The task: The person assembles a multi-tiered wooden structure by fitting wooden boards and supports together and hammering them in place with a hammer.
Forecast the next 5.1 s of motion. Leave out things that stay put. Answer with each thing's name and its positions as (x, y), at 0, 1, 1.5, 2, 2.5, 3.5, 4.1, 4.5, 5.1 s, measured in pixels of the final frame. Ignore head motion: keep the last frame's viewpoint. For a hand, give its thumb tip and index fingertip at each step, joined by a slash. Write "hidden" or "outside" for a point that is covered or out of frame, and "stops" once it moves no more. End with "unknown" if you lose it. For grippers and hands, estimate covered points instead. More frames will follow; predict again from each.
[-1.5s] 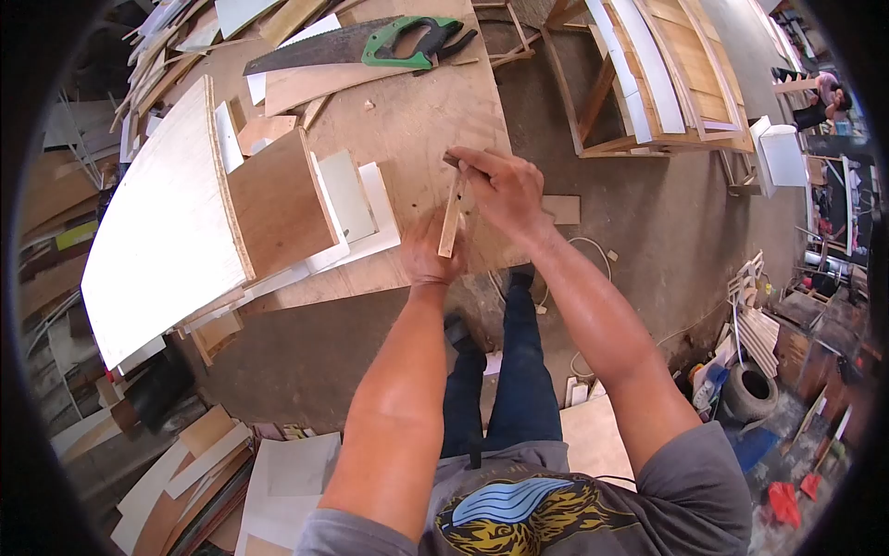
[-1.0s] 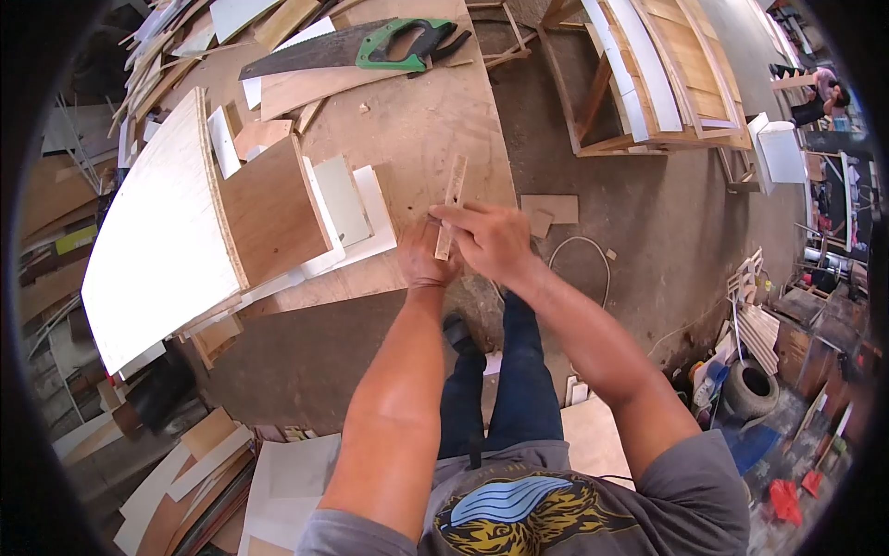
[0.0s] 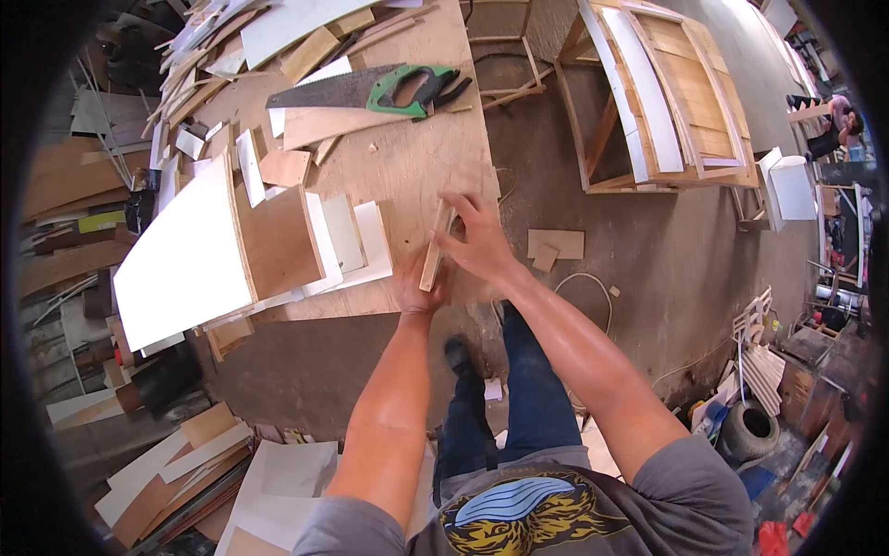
small white plywood board: (436, 245) (378, 326) (253, 388) (163, 328) (174, 249) (196, 212) (297, 138) (423, 160) (411, 171)
multi-tiered wooden shelf structure: (250, 254) (250, 254) (250, 254) (250, 254) (250, 254) (250, 254) (254, 238) (242, 255) (245, 289)
left hand: (445, 262)/(435, 249) (340, 354)/(346, 336) (232, 442)/(245, 420) (179, 422)/(196, 399) (190, 387)/(120, 307) (145, 348)/(131, 232) (145, 298)/(124, 268) (181, 253)/(151, 202) (197, 233)/(176, 190)
right hand: (444, 224)/(445, 198) (383, 330)/(378, 297) (273, 506)/(187, 466) (186, 461)/(63, 394) (181, 379)/(82, 259) (192, 362)/(128, 208) (303, 166)/(295, 117) (439, 164)/(440, 145) (383, 187)/(384, 171)

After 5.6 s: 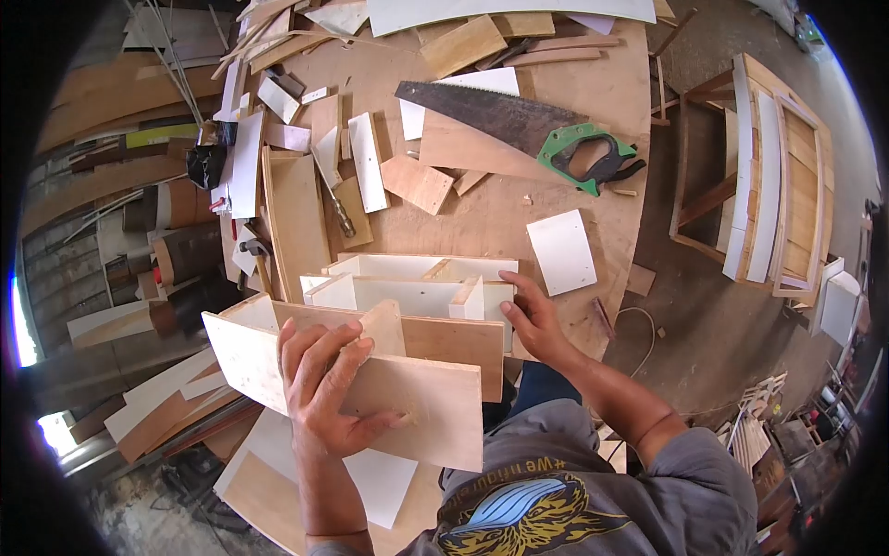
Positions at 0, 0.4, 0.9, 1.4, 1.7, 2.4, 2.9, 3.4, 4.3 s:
multi-tiered wooden shelf structure: (382, 347) (382, 348) (378, 361) (355, 357) (356, 347) (366, 368) (368, 377) (362, 387) (386, 347)
left hand: (416, 418)/(364, 341) (418, 422)/(364, 343) (411, 429)/(354, 347) (260, 399)/(214, 353) (247, 376)/(213, 348) (254, 411)/(228, 366) (255, 413)/(226, 368) (236, 397)/(222, 349) (321, 341)/(329, 334)
right hand: (505, 307)/(502, 279) (501, 308)/(500, 282) (501, 309)/(501, 286) (515, 318)/(519, 289) (511, 337)/(510, 327) (522, 352)/(523, 341) (526, 359)/(528, 348) (520, 374)/(529, 357) (511, 380)/(530, 358)

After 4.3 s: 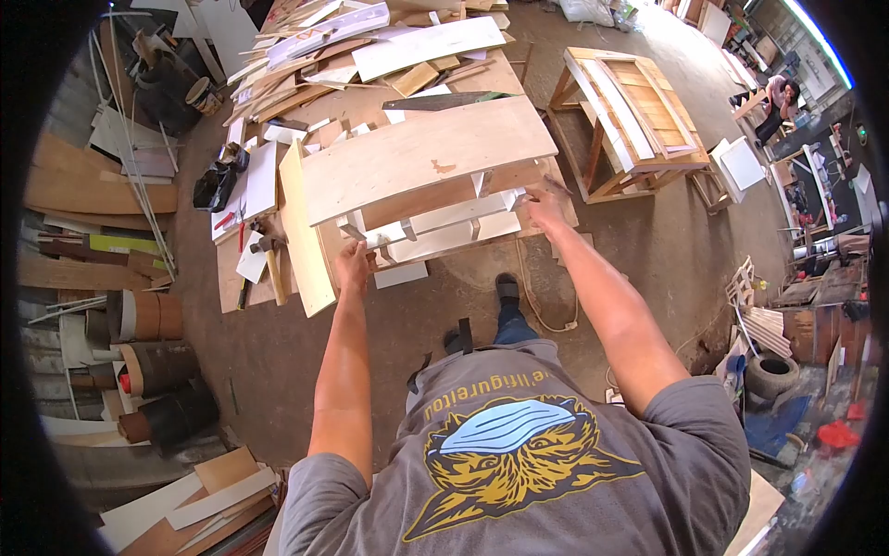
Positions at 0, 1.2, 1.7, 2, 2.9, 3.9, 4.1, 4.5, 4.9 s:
small white plywood board: (514, 155) (514, 155) (514, 155) (514, 155) (514, 155) (545, 118) (562, 107) (545, 97) (494, 108)
left hand: (364, 240)/(368, 242) (368, 246)/(373, 245) (367, 242)/(371, 242) (365, 238)/(369, 238) (510, 220)/(498, 214) (575, 187)/(566, 189) (592, 178)/(581, 172) (524, 112)/(487, 95) (472, 95)/(444, 90)
right hand: (522, 202)/(525, 190) (517, 206)/(518, 193) (517, 208)/(519, 197) (516, 208)/(519, 197) (525, 191)/(528, 180) (566, 133)/(555, 125) (595, 129)/(575, 119) (619, 113)/(568, 106) (560, 129)/(561, 92)

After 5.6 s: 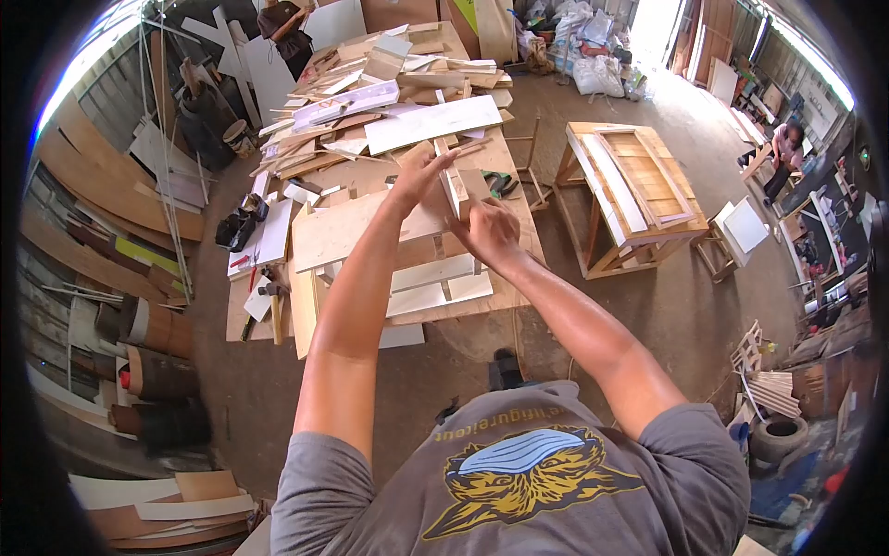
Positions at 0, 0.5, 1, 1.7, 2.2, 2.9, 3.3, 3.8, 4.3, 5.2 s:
small white plywood board: (450, 177) (447, 181) (454, 174) (459, 174) (462, 178) (462, 175) (457, 177) (475, 164) (463, 174) (464, 176)
left hand: (454, 155)/(449, 157) (440, 152)/(443, 155) (454, 147)/(452, 162) (458, 143)/(454, 154) (453, 142)/(459, 143) (454, 146)/(452, 154) (440, 151)/(442, 155) (443, 138)/(441, 140) (460, 146)/(459, 153) (460, 148)/(461, 150)
right hand: (452, 221)/(462, 188) (468, 239)/(482, 204) (455, 217)/(473, 223) (484, 233)/(497, 206) (487, 235)/(499, 207) (488, 223)/(488, 210) (491, 212)/(497, 199) (480, 193)/(498, 193) (473, 222)/(480, 206) (479, 227)/(483, 205)

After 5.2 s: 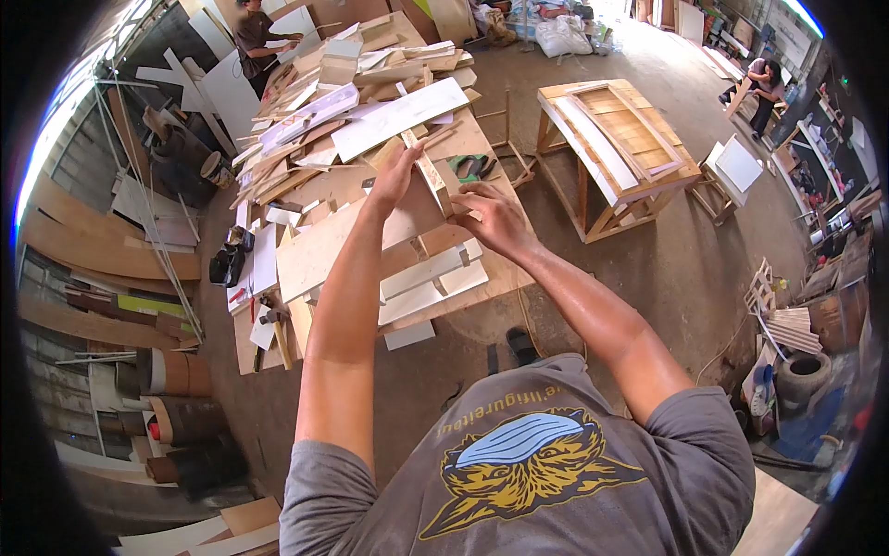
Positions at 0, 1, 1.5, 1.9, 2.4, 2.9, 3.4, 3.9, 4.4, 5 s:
small white plywood board: (428, 172) (429, 172) (429, 172) (430, 172) (429, 175) (427, 173) (421, 173) (512, 177) (477, 220) (460, 159)
multi-tiered wooden shelf structure: (389, 250) (389, 250) (389, 250) (389, 250) (389, 250) (389, 250) (389, 250) (384, 248) (376, 262) (379, 235)
left hand: (417, 144)/(422, 145) (418, 143)/(422, 153) (415, 142)/(423, 149) (417, 145)/(425, 146) (419, 143)/(426, 148) (417, 148)/(421, 148) (376, 196)/(372, 196) (433, 241)/(403, 194) (461, 158)/(431, 178) (398, 117)/(378, 155)
right hand: (453, 222)/(453, 198) (451, 224)/(456, 201) (457, 225)/(466, 193) (448, 226)/(456, 196) (439, 231)/(450, 194) (430, 223)/(447, 192) (426, 210)/(440, 198) (507, 203)/(514, 201) (478, 234)/(473, 238) (469, 172)/(473, 176)

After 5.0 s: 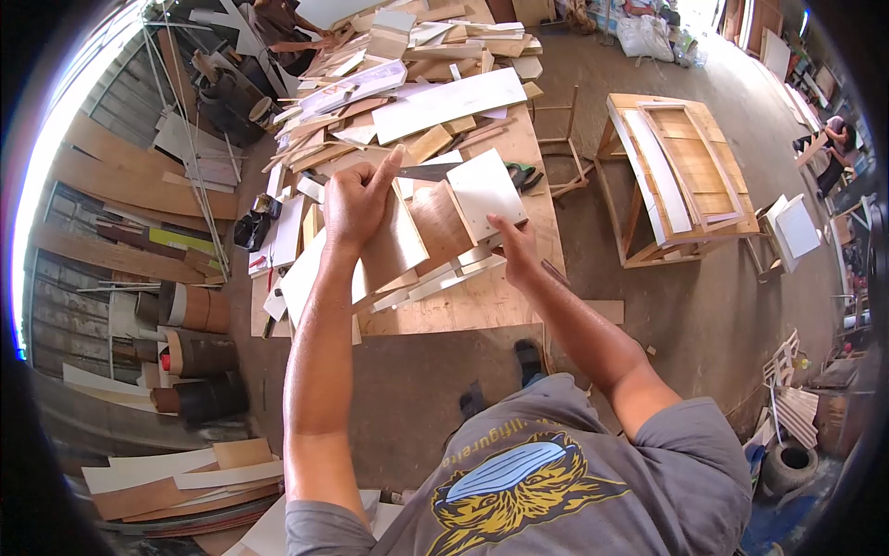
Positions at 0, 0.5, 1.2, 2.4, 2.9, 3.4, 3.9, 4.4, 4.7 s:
small white plywood board: (486, 193) (514, 195) (512, 180) (366, 172) (358, 194) (281, 233) (470, 210) (454, 203) (408, 181)
multi-tiered wooden shelf structure: (392, 250) (411, 244) (416, 236) (424, 227) (426, 235) (408, 252) (402, 230) (382, 245) (369, 242)
left hand: (400, 157)/(379, 195) (468, 144)/(431, 178) (434, 129)/(410, 166) (294, 224)/(310, 232) (302, 230)/(319, 239) (290, 276)/(301, 279) (284, 297)/(291, 295) (281, 300)/(292, 298) (306, 296)/(309, 292)
right hand: (491, 214)/(500, 212) (518, 215)/(524, 213) (515, 200)/(527, 198) (375, 205)/(398, 198) (363, 219)/(384, 216) (291, 262)/(305, 255) (475, 251)/(493, 230) (470, 215)/(467, 208) (420, 198)/(433, 185)

